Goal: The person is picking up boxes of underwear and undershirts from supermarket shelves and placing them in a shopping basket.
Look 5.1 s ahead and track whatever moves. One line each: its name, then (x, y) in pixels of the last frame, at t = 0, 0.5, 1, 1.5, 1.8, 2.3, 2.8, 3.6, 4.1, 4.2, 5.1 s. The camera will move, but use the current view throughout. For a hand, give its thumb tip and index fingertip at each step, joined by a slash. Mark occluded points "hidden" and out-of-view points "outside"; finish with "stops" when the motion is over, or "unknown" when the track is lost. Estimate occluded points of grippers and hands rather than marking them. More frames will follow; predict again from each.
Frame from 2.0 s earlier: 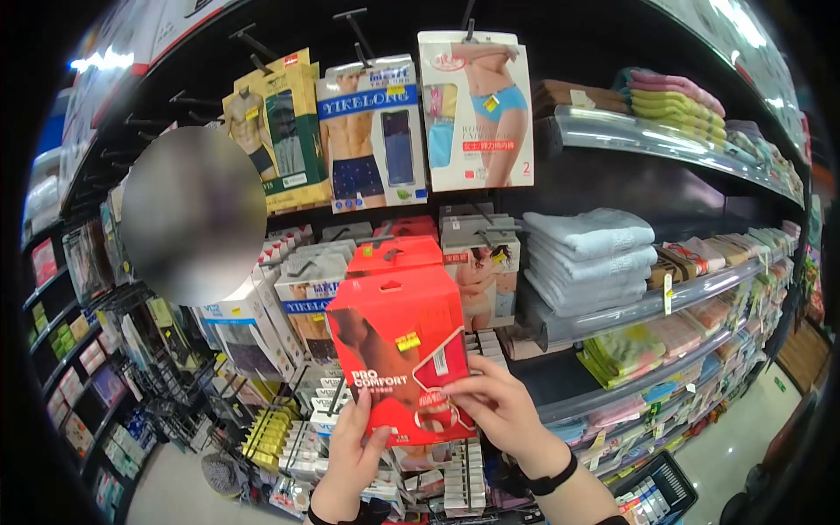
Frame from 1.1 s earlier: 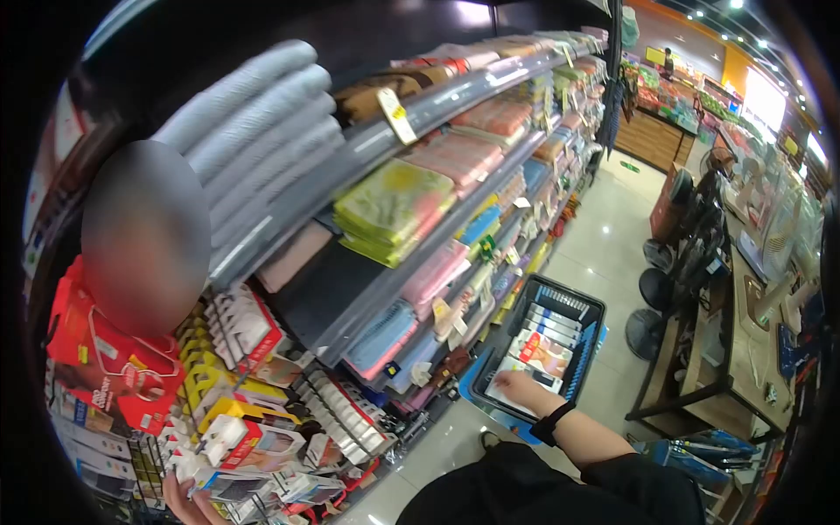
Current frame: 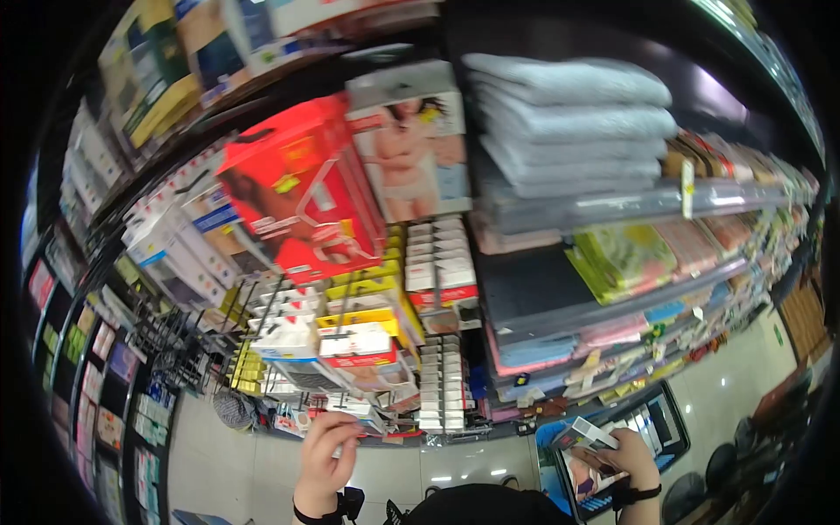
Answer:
white and grey men's briefs box: (591, 455) (367, 459) (286, 447) (266, 432) (224, 401) (216, 377) (239, 346) hidden hidden hidden (235, 333)
white and grey men's briefs box: hidden hidden hidden hidden hidden hidden hidden (584, 453) (587, 459) (590, 456) (330, 453)
left hand: (353, 437)/(358, 430) (325, 499)/(323, 465) (277, 472)/(279, 455) (273, 454)/(273, 439) (239, 424)/(243, 414) (223, 399)/(230, 392) (232, 364)/(238, 362) (275, 405)/(277, 398) (321, 421)/(323, 413) (323, 420)/(325, 411) (294, 483)/(284, 454)
right hand: (601, 456)/(611, 443) (399, 471)/(398, 440) (318, 463)/(316, 439) (291, 462)/(290, 419) (246, 426)/(237, 394) (239, 401)/(230, 375) (312, 453)/(309, 439) (594, 456)/(602, 452) (592, 454)/(610, 452) (596, 456)/(617, 449) (333, 467)/(336, 445)

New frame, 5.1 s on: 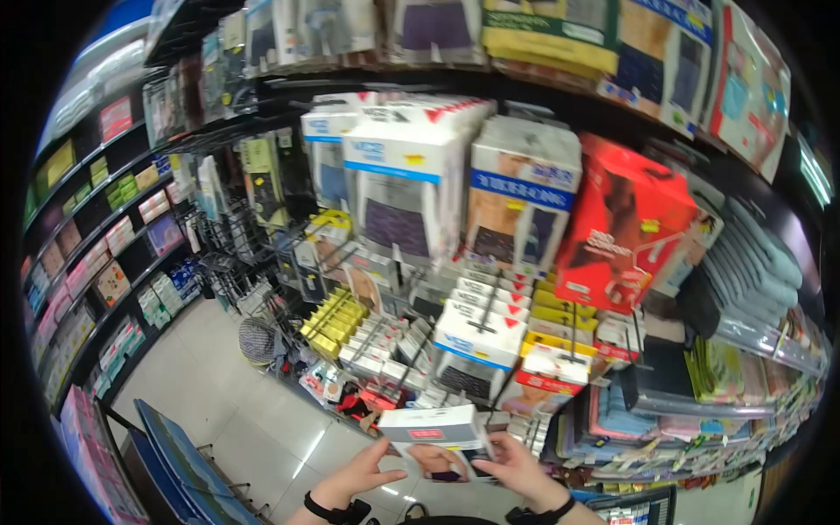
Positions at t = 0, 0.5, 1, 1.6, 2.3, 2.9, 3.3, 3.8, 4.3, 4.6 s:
white and grey men's briefs box: (436, 445) (362, 345) (352, 333) (364, 334) (352, 317) (372, 277) stops
white and grey men's briefs box: hidden hidden hidden hidden hidden hidden (608, 509) outside (606, 519) (625, 511)
left hand: (404, 471)/(405, 437) (329, 373)/(337, 370) (325, 353)/(337, 356) (330, 351)/(341, 350) (324, 336)/(339, 338) (360, 325)/(367, 327) (411, 399)/(414, 404) (480, 433)/(483, 439) (496, 433)/(499, 441) (499, 430)/(503, 437)
right hand: (474, 465)/(480, 443) (363, 361)/(374, 344) (356, 349)/(370, 322) (373, 360)/(388, 330) (366, 351)/(375, 317) (513, 473)/(505, 464) (612, 516)/(613, 514) outside/(603, 521) (618, 513)/(623, 515) (626, 511)/(632, 512)

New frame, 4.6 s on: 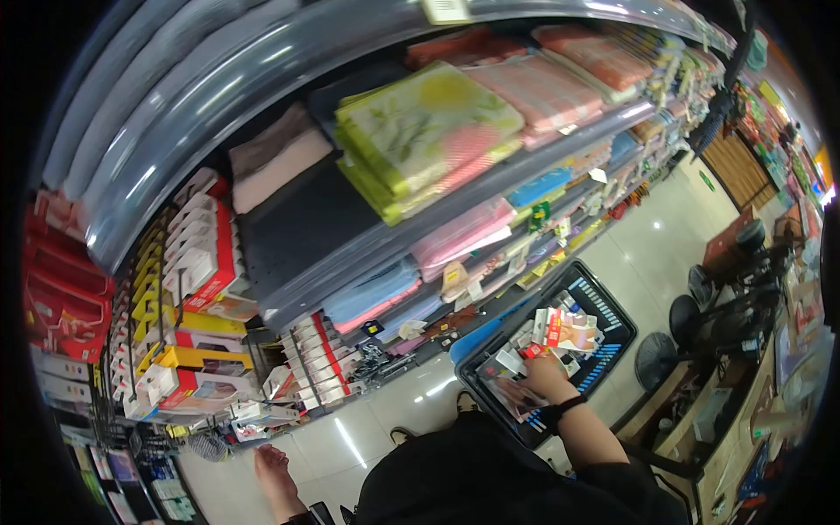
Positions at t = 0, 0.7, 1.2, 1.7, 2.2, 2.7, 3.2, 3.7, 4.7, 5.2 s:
white and grey men's briefs box: (514, 381) (217, 510) (153, 485) (142, 461) (142, 406) hidden hidden hidden hidden hidden
white and grey men's briefs box: hidden hidden hidden hidden hidden hidden (509, 388) (516, 396) (518, 392) (526, 392)
left hand: (252, 450)/(266, 447) (242, 522)/(224, 492) (170, 490)/(166, 475) (157, 465)/(157, 454) (162, 435)/(165, 427) (217, 461)/(225, 457) (309, 461)/(307, 453) outside outside outside
right hand: (513, 384)/(528, 373) (237, 514)/(225, 492) (155, 490)/(151, 473) (152, 472)/(139, 443) (250, 483)/(251, 472) (416, 401)/(413, 399) (522, 384)/(524, 383) (528, 404)/(534, 404) (536, 403)/(536, 390) (545, 397)/(548, 382)

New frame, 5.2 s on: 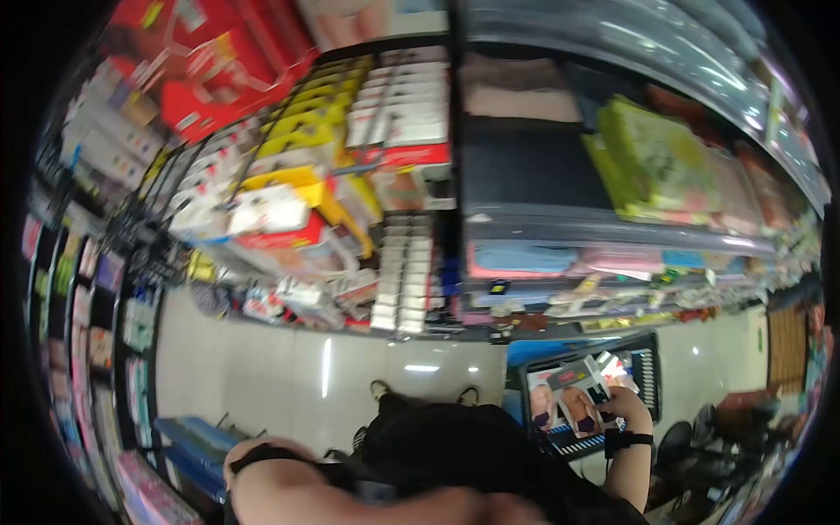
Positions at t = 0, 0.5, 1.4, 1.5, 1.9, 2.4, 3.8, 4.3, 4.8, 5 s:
white and grey men's briefs box: (580, 398) (420, 396) (132, 294) (128, 283) (131, 270) (168, 222) hidden hidden hidden hidden
white and grey men's briefs box: (542, 400) hidden hidden hidden hidden hidden (558, 383) (559, 385) (588, 381) (582, 372)
left hand: outside (305, 425)/(308, 400) (165, 315)/(166, 298) (160, 304)/(162, 288) (160, 288)/(165, 274) (176, 241)/(182, 236) (258, 354)/(276, 357) (284, 349)/(299, 359) (301, 344)/(313, 354) (320, 342)/(328, 348)
right hand: (595, 410)/(600, 398) (477, 418)/(469, 385) (171, 315)/(171, 275) (169, 304)/(168, 265) (170, 291)/(167, 255) (238, 338)/(241, 329) (561, 379)/(570, 375) (561, 386)/(572, 382) (598, 394)/(606, 387) (611, 393)/(615, 380)

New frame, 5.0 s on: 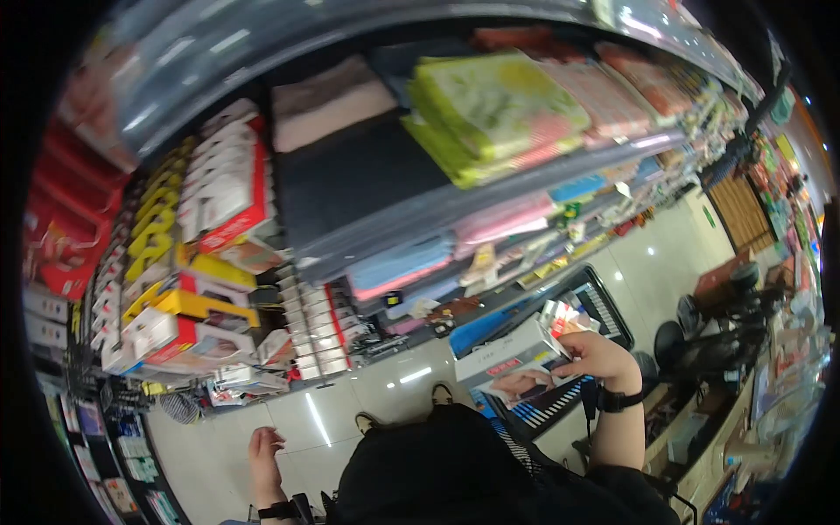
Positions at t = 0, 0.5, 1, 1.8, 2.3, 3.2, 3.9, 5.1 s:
white and grey men's briefs box: (514, 367) (230, 468) (178, 489) (122, 419) (127, 384) (134, 384) (185, 446) (175, 459)
left hand: (265, 430)/(275, 431) (194, 478)/(199, 467) (157, 490)/(155, 485) (138, 442)/(142, 433) (133, 409)/(138, 400) (135, 409)/(136, 398) (186, 445)/(177, 434) (87, 389)/(81, 379)
right hand: (553, 377)/(554, 362) (277, 478)/(265, 456) (200, 490)/(196, 472) (125, 432)/(122, 415) (154, 438)/(145, 418) (310, 461)/(312, 452) (181, 473)/(174, 442) (191, 475)/(173, 454)

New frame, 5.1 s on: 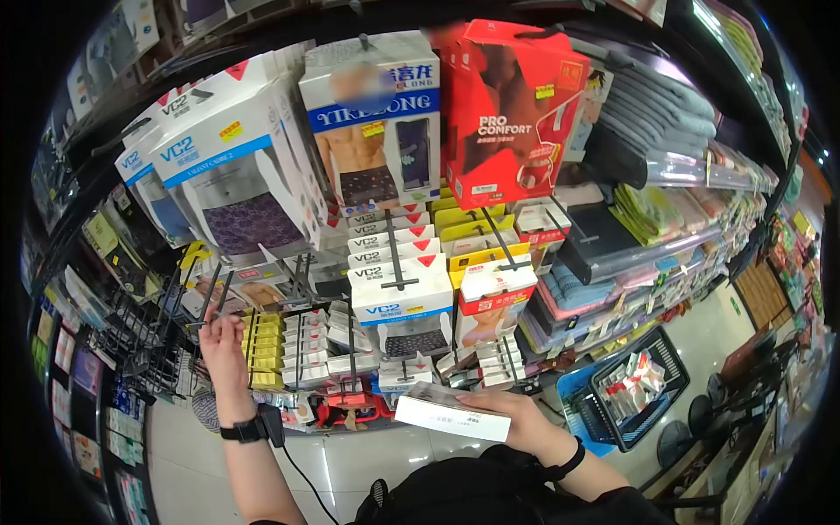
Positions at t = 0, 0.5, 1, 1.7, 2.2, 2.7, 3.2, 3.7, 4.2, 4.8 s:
white and grey men's briefs box: (453, 412) (424, 435) (424, 451) (421, 445) (422, 430) (427, 426) (425, 432) (422, 437) (418, 425) (422, 426)
left hand: (225, 319)/(214, 303) (327, 436)/(326, 434) (395, 467)/(396, 460) (396, 484)/(393, 478) (397, 477)/(393, 470) (402, 464)/(398, 456) (400, 464)/(394, 451) (390, 460)/(398, 443) (373, 452)/(377, 439) (388, 449)/(389, 441)
right hand: (474, 428)/(464, 400) (460, 452)/(442, 424) (454, 468)/(436, 441) (455, 467)/(433, 442) (460, 456)/(434, 433) (464, 454)/(438, 429) (459, 457)/(434, 432) (455, 461)/(427, 435) (456, 448)/(430, 422) (454, 449)/(430, 424)

